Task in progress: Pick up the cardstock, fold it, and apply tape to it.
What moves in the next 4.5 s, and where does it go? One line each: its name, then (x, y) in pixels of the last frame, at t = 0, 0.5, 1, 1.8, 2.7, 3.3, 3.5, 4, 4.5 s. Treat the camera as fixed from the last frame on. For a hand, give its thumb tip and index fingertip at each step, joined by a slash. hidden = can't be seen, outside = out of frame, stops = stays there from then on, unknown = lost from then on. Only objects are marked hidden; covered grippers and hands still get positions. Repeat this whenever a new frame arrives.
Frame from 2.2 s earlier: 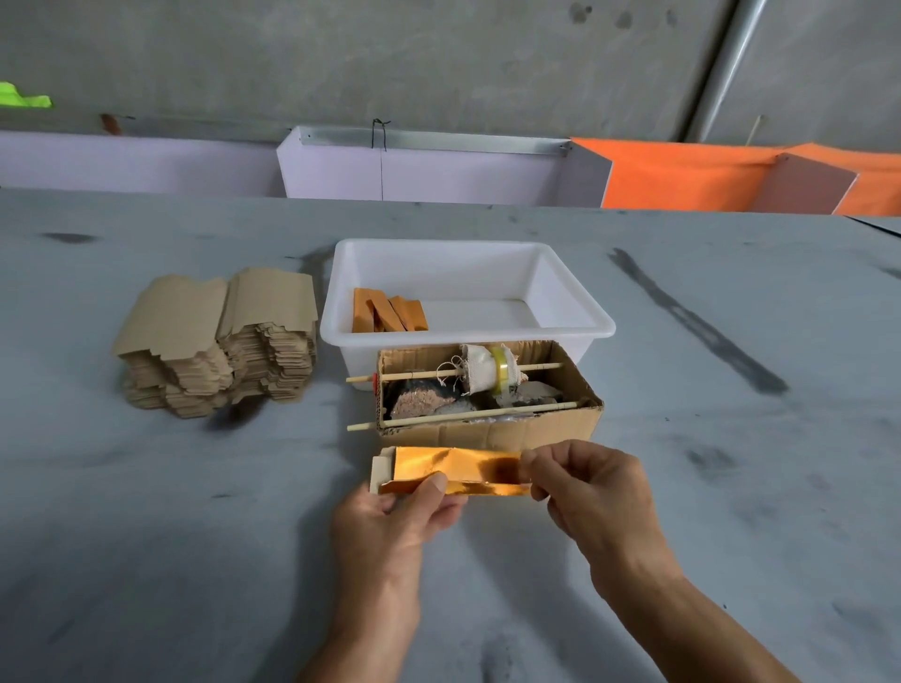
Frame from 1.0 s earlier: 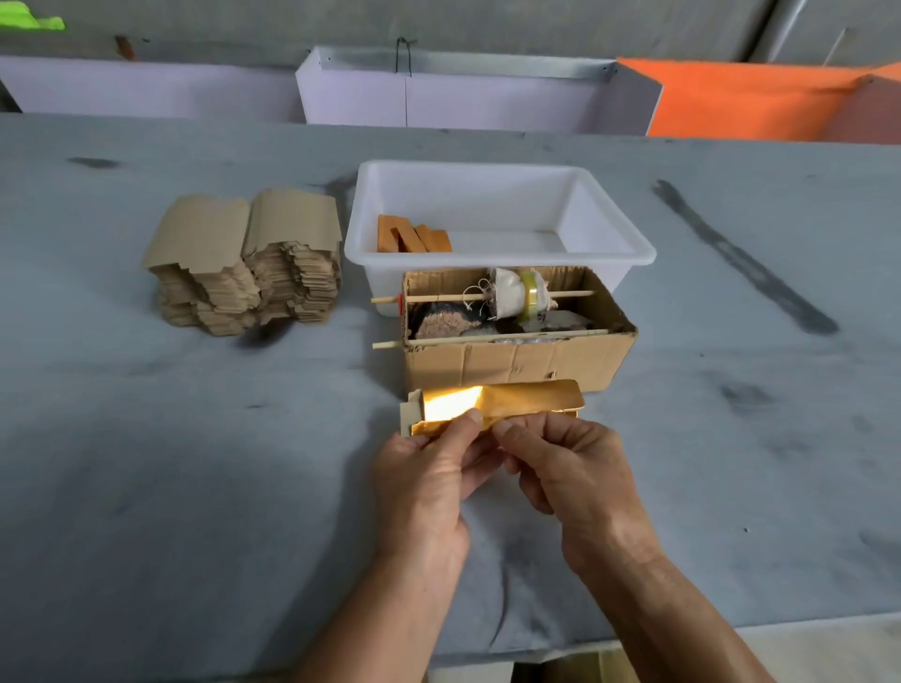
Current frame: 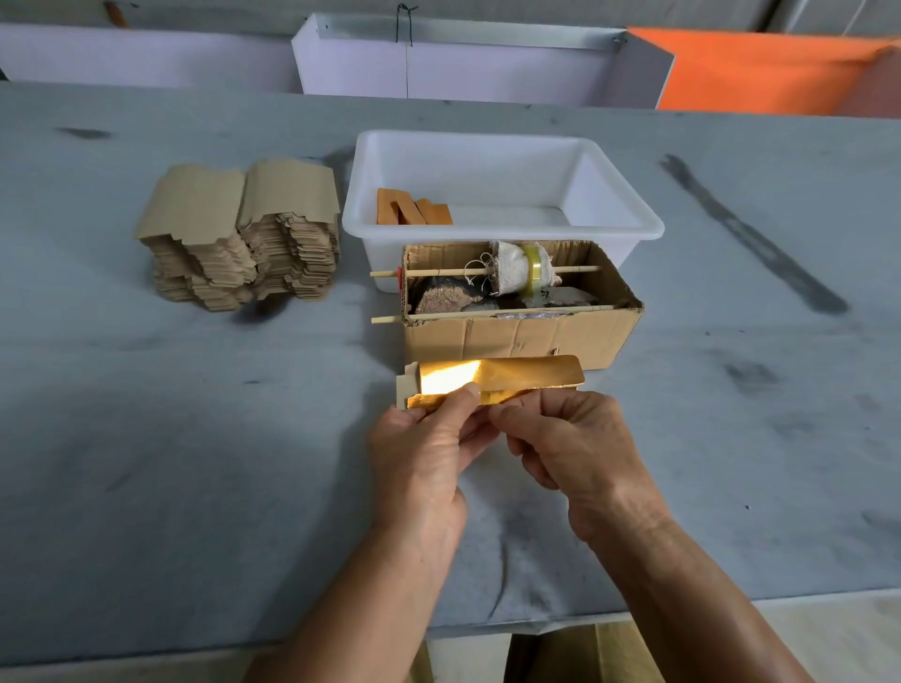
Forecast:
gold foil cardstock: (491, 379) (493, 381) (490, 380) (483, 374) (484, 365) (486, 365) (486, 365) (483, 362) (491, 365)
left hand: (481, 388)/(476, 381) (485, 392)/(476, 386) (486, 389)/(471, 378) (479, 379)/(462, 376) (479, 372)/(447, 352) (484, 373)/(457, 360) (486, 373)/(455, 357) (479, 366)/(458, 363) (487, 367)/(461, 361)
right hand: (488, 408)/(500, 433) (493, 415)/(507, 434) (490, 412)/(504, 434) (479, 408)/(493, 444) (481, 393)/(492, 424) (485, 400)/(495, 421) (484, 399)/(495, 423) (478, 389)/(484, 423) (485, 392)/(489, 406)

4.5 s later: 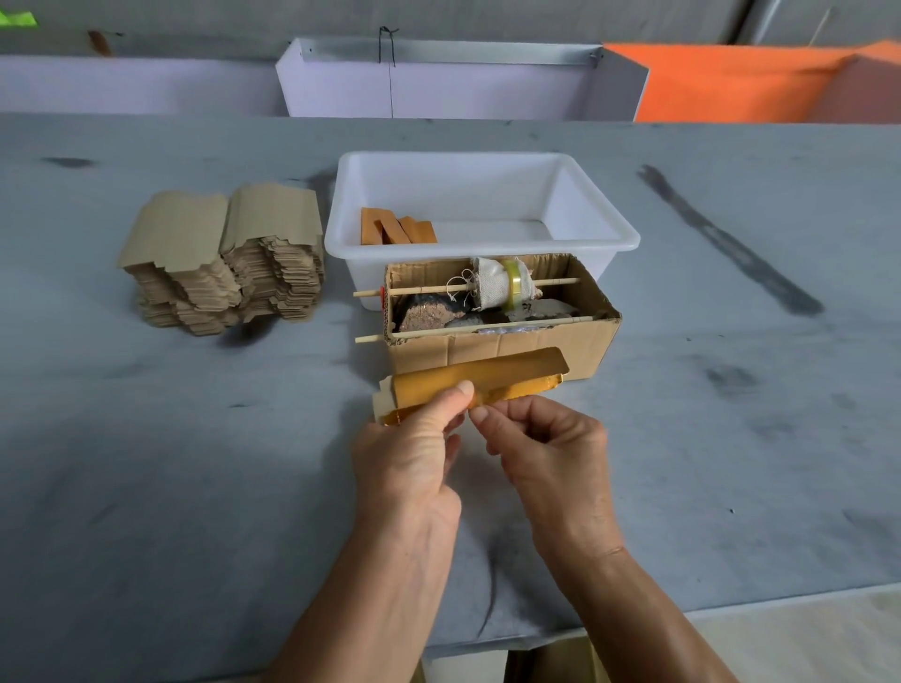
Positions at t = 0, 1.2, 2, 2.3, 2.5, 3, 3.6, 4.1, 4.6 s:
gold foil cardstock: (473, 380) (486, 385) (497, 387) (505, 386) (504, 377) (504, 366) (476, 347) (459, 309) (450, 304)
left hand: (470, 382)/(444, 376) (467, 378)/(447, 384) (426, 375)/(439, 386) (430, 363)/(440, 379) (437, 380)/(427, 365) (410, 343)/(427, 357) (413, 339)/(404, 335) (372, 288)/(376, 298) (370, 283)/(373, 289)
right hand: (467, 407)/(471, 421) (479, 398)/(485, 413) (544, 384)/(542, 405) (556, 383)/(548, 400) (547, 386)/(549, 366) (546, 380)/(553, 337) (504, 395)/(521, 312) (487, 364)/(513, 266) (482, 349)/(492, 283)

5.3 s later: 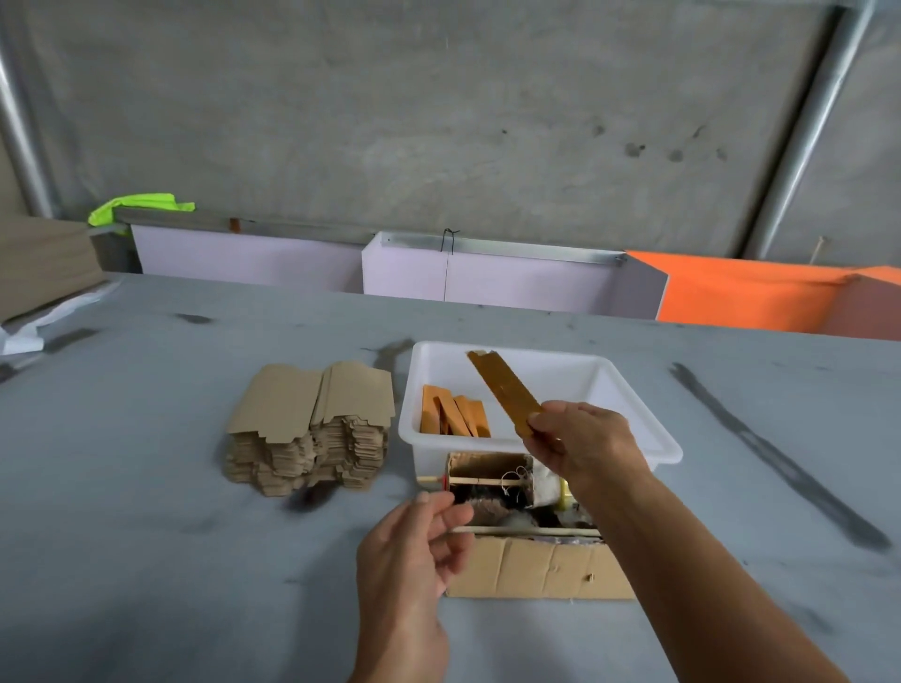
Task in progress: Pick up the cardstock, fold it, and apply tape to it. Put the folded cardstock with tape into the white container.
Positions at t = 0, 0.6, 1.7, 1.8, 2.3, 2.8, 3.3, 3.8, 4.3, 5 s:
gold foil cardstock: (512, 399) (459, 408) (456, 418) (457, 418) (476, 419) (496, 420) (518, 421) (494, 424) (474, 389) (445, 408)
left hand: (433, 492)/(455, 496) (447, 498)/(473, 514) (445, 502)/(472, 522) (445, 501)/(472, 521) (444, 504)/(470, 518) (443, 505)/(470, 518) (442, 507)/(469, 518) (443, 505)/(468, 517) (444, 505)/(470, 519) (447, 509)/(475, 529)
right hand: (530, 422)/(536, 412) (472, 404)/(477, 395) (462, 430)/(472, 420) (464, 426)/(472, 420) (453, 434)/(454, 438) (545, 437)/(538, 441) (549, 454)/(548, 441) (513, 436)/(509, 432) (488, 394)/(480, 401) (480, 408)/(485, 408)

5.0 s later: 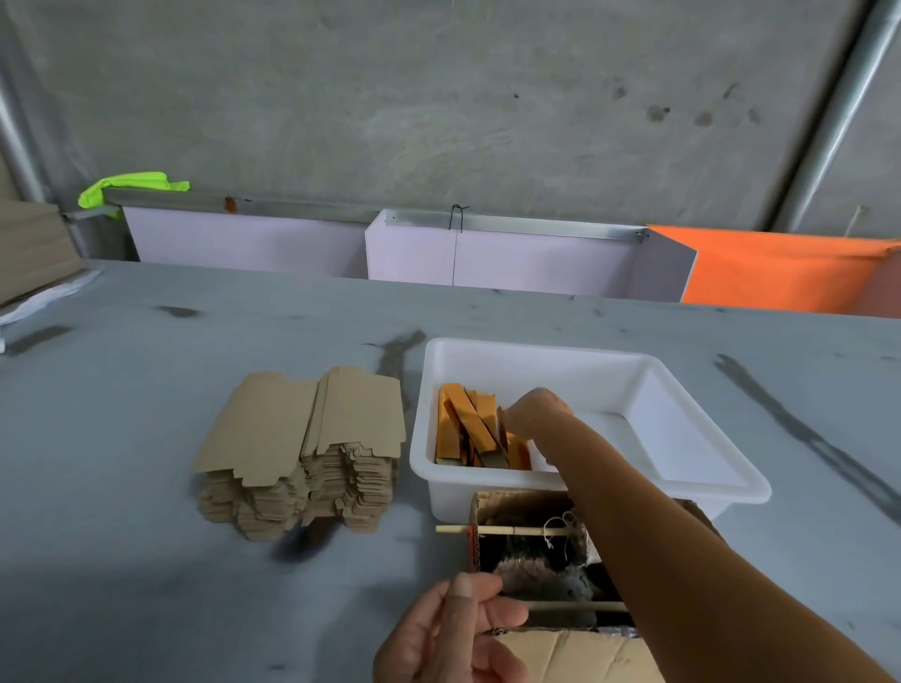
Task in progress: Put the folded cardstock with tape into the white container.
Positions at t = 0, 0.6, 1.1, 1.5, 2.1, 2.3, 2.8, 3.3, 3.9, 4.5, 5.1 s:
gold foil cardstock: (355, 408) (355, 408) (347, 407) (347, 411) (346, 414) (352, 408) (410, 385) (568, 678) outside outside outside
left hand: (479, 580)/(520, 618) (454, 583)/(494, 599) (389, 591)/(419, 592) (348, 561)/(375, 558) (342, 559)/(369, 557) (335, 563)/(363, 559) (363, 540)/(368, 533) (436, 583)/(436, 577) outside outside outside
right hand: (507, 421)/(515, 423) (486, 403)/(485, 416) (329, 463)/(334, 417) (341, 451)/(341, 447) (346, 431)/(351, 446) (364, 416)/(363, 424) (470, 384)/(479, 397) (649, 630)/(654, 623) outside outside outside

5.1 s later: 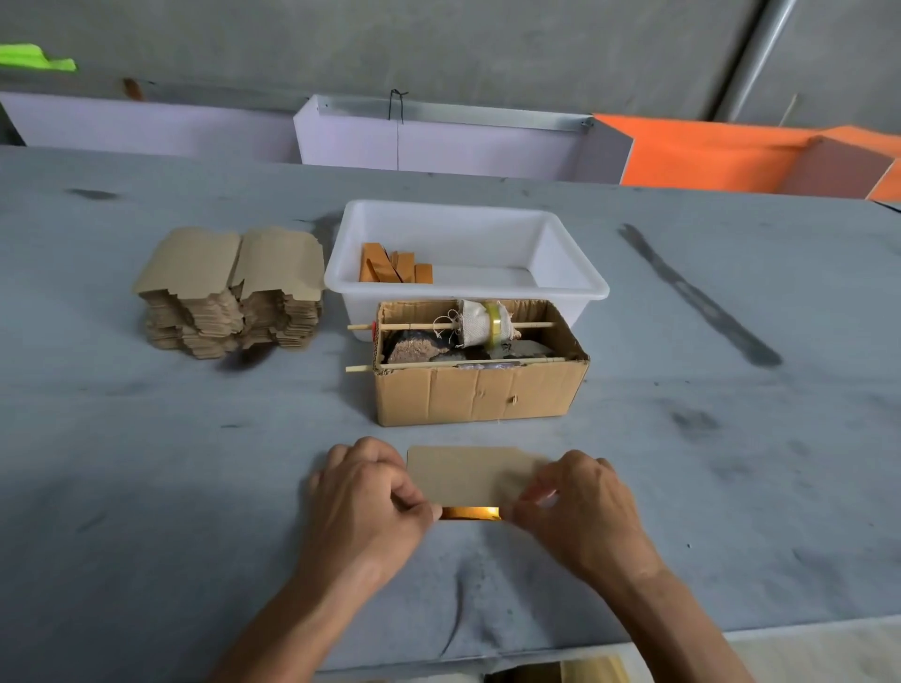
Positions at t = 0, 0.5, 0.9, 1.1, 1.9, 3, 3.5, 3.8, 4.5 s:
gold foil cardstock: (472, 480) (473, 481) (472, 481) (472, 480) (468, 479) (465, 486) (456, 493) (457, 498) (466, 497)
left hand: (446, 498)/(427, 511) (437, 502)/(408, 510) (418, 504)/(416, 500) (441, 516)/(441, 537) (394, 557)/(424, 528) (447, 435)/(447, 405) (436, 440)/(443, 438) (436, 444)/(444, 445) (412, 525)/(412, 527)
right hand: (501, 492)/(508, 497) (512, 491)/(525, 495) (530, 505)/(528, 504) (535, 516)/(517, 525) (531, 532)/(503, 510) (492, 471)/(488, 453) (486, 448)/(469, 441) (487, 459)/(473, 465) (499, 476)/(497, 490)

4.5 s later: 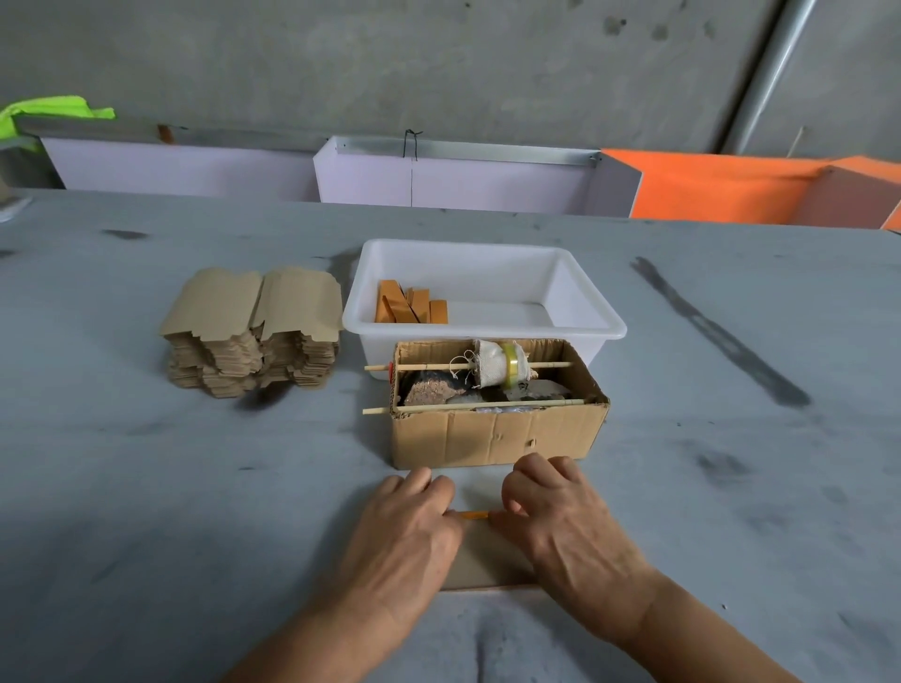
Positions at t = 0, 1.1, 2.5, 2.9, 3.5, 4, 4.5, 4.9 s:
gold foil cardstock: (484, 549) (477, 550) (476, 556) (472, 556) (470, 563) (462, 566) (462, 554) (466, 509)
left hand: (428, 579)/(428, 582) (417, 512)/(437, 493) (447, 494)/(445, 495) (447, 497)/(451, 494) (439, 498)/(442, 505) (446, 507)/(450, 504) (447, 511)/(450, 503) (453, 464)/(456, 464)
right hand: (518, 526)/(516, 541) (543, 544)/(521, 538) (523, 502)/(494, 503) (507, 496)/(483, 496) (496, 496)/(477, 493) (483, 491)/(466, 496) (487, 499)/(478, 501) (491, 460)/(485, 458)

